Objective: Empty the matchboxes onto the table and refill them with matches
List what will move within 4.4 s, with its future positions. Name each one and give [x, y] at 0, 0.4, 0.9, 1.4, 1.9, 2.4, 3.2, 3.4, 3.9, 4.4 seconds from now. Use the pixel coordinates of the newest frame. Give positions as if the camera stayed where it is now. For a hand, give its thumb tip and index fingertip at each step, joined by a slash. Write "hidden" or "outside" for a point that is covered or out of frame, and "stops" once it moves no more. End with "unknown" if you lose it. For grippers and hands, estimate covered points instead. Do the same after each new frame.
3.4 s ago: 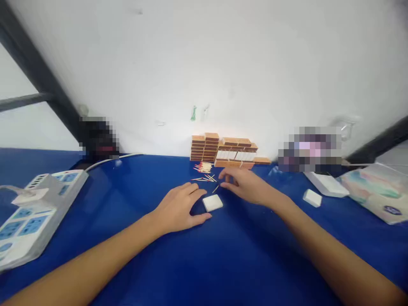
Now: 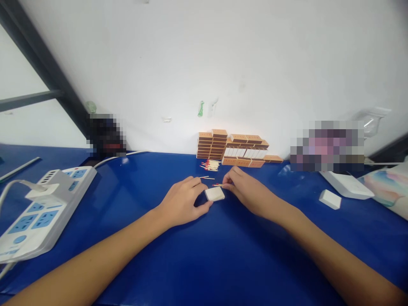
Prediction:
white matchbox tray: [215, 194] [216, 196] [215, 197] [217, 198] [217, 198] [220, 202] [215, 196] [211, 193] [216, 198] [215, 196]
few red-tipped matches: [218, 185] [215, 197] [215, 198] [216, 199] [215, 198] hidden hidden hidden hidden hidden
pair of red-tipped matches: [208, 178] [208, 178] [208, 178] [208, 178] [208, 178] [208, 178] [209, 176] [210, 188] hidden hidden
left hand: [211, 201]/[208, 194] [211, 202]/[209, 195] [212, 203]/[210, 195] [212, 204]/[211, 196] [212, 203]/[209, 197] [214, 209]/[212, 201] [210, 204]/[208, 197] [207, 200]/[205, 194] [210, 204]/[210, 197] [209, 203]/[209, 195]
right hand: [224, 183]/[225, 187] [221, 192]/[221, 195] [219, 193]/[217, 196] [217, 194]/[218, 197] [219, 194]/[222, 198] [211, 179]/[214, 177] [212, 175]/[214, 179] [218, 184]/[219, 188] [216, 169]/[216, 167] [214, 168]/[216, 171]

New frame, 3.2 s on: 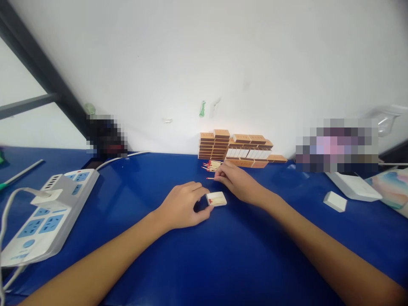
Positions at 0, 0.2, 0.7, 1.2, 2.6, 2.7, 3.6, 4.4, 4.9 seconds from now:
pair of red-tipped matches: [211, 178] [213, 192] hidden hidden hidden hidden hidden hidden hidden
right hand: [214, 176]/[216, 180] [220, 186]/[221, 190] [218, 170]/[218, 168] [216, 169]/[218, 171] [230, 190]/[230, 194] [229, 190]/[230, 194] [232, 182]/[233, 185] [231, 199]/[235, 203] [226, 197]/[226, 202]

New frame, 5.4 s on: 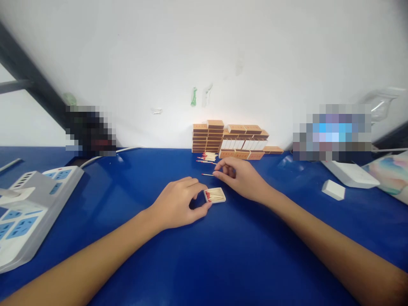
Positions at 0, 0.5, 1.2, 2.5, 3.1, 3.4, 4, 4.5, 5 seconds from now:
small bunch of red-tipped matches: hidden hidden hidden [221, 178] [222, 180] [225, 181] [214, 193] stops
right hand: [213, 174]/[217, 174] [219, 166]/[221, 164] [219, 191]/[219, 195] [230, 176]/[230, 176] [225, 177]/[229, 181] [228, 177]/[233, 182] [219, 190]/[223, 195] [219, 193]/[223, 198] [220, 197]/[223, 199]

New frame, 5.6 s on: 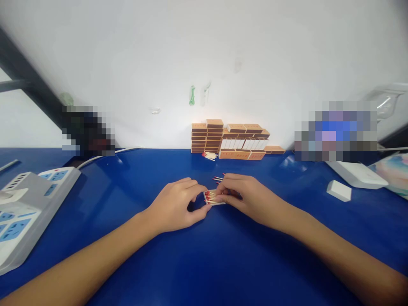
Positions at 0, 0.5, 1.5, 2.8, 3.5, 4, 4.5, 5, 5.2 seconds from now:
right hand: [217, 197]/[218, 201] [221, 196]/[227, 202] [224, 193]/[227, 200] [215, 201]/[219, 206] [220, 195]/[218, 201] [231, 179]/[230, 183] [233, 184]/[237, 189] [224, 184]/[228, 188] [226, 182]/[230, 186]

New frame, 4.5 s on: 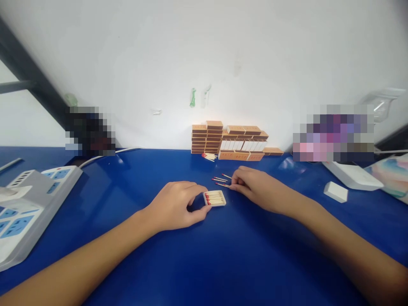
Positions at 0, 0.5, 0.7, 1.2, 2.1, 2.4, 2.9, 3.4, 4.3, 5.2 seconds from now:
red-tipped match: [223, 185] [220, 185] [220, 184] [213, 195] hidden hidden hidden hidden hidden hidden
right hand: [233, 183]/[236, 189] [224, 184]/[228, 188] [226, 182]/[229, 185] [216, 197]/[222, 202] [219, 192]/[221, 197] [222, 187]/[224, 191] [223, 187]/[226, 191] [230, 178]/[232, 181] [217, 194]/[219, 198] [226, 180]/[229, 185]

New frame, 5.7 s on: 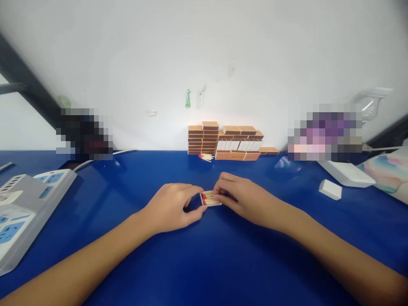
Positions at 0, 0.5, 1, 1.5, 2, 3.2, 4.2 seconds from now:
white matchbox tray: [211, 199] [211, 199] [211, 199] [211, 199] [211, 198] [212, 193] [210, 190]
white matchbox sleeve: [330, 190] [330, 190] [330, 190] [330, 190] [330, 190] hidden [320, 191]
right hand: [218, 195]/[219, 200] [218, 189]/[218, 193] [222, 183]/[223, 185] [222, 184]/[223, 186] [227, 177]/[229, 181] [271, 154]/[275, 157] [295, 176]/[315, 178]

